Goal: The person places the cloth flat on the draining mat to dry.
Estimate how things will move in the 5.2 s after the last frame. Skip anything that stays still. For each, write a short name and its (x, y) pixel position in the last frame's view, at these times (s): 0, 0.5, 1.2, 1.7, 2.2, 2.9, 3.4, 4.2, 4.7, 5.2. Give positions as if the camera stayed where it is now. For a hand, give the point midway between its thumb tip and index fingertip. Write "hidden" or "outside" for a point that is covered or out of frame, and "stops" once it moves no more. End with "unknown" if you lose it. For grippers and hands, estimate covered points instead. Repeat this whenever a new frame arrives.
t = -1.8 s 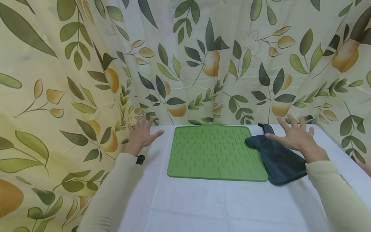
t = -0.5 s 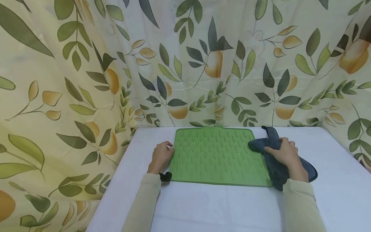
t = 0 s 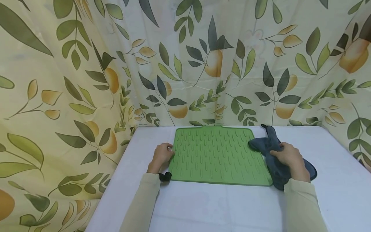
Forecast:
dark gray cloth: (279, 160) (278, 159) (278, 147) (276, 137) (266, 134) (251, 133) (237, 132) (222, 146) (220, 155) (220, 156)
right hand: (283, 149) (286, 147) (291, 133) (292, 125) (284, 121) (266, 120) (250, 122) (231, 134) (229, 144) (230, 151)

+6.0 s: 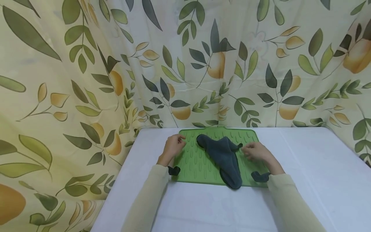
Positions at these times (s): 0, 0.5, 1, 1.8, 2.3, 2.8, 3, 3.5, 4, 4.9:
dark gray cloth: (223, 157) (223, 157) (223, 153) (221, 148) (219, 153) (218, 153) (220, 149) (219, 144) (220, 148) (219, 145)
left hand: (192, 140) (204, 139) (205, 137) (199, 129) (200, 137) (197, 146) (198, 141) (195, 131) (200, 141) (197, 134)
right hand: (248, 149) (241, 147) (247, 137) (254, 127) (249, 135) (247, 146) (251, 138) (255, 134) (251, 143) (253, 139)

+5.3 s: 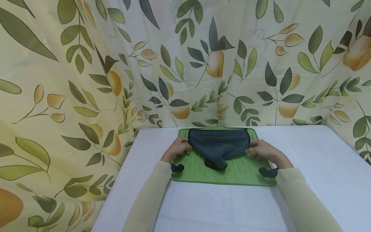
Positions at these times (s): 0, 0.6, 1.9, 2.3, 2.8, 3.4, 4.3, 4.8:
dark gray cloth: (219, 146) (218, 145) (218, 147) (219, 147) (220, 147) (220, 151) (220, 153) (220, 154)
left hand: (199, 145) (199, 137) (198, 151) (197, 151) (195, 147) (194, 150) stops
right hand: (252, 151) (254, 144) (253, 160) (255, 156) (258, 152) (259, 157) (261, 165) (260, 159)

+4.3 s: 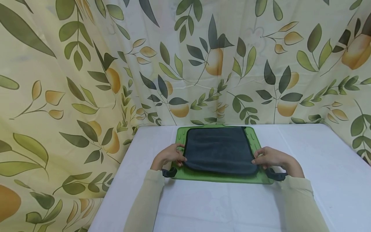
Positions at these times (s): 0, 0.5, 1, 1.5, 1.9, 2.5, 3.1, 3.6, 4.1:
left hand: (193, 153) (193, 151) (193, 148) (194, 142) (197, 136) (197, 127) (194, 138) (194, 153) (195, 159)
right hand: (260, 163) (258, 158) (255, 147) (250, 139) (247, 132) (246, 127) (248, 140) (252, 153) (255, 165)

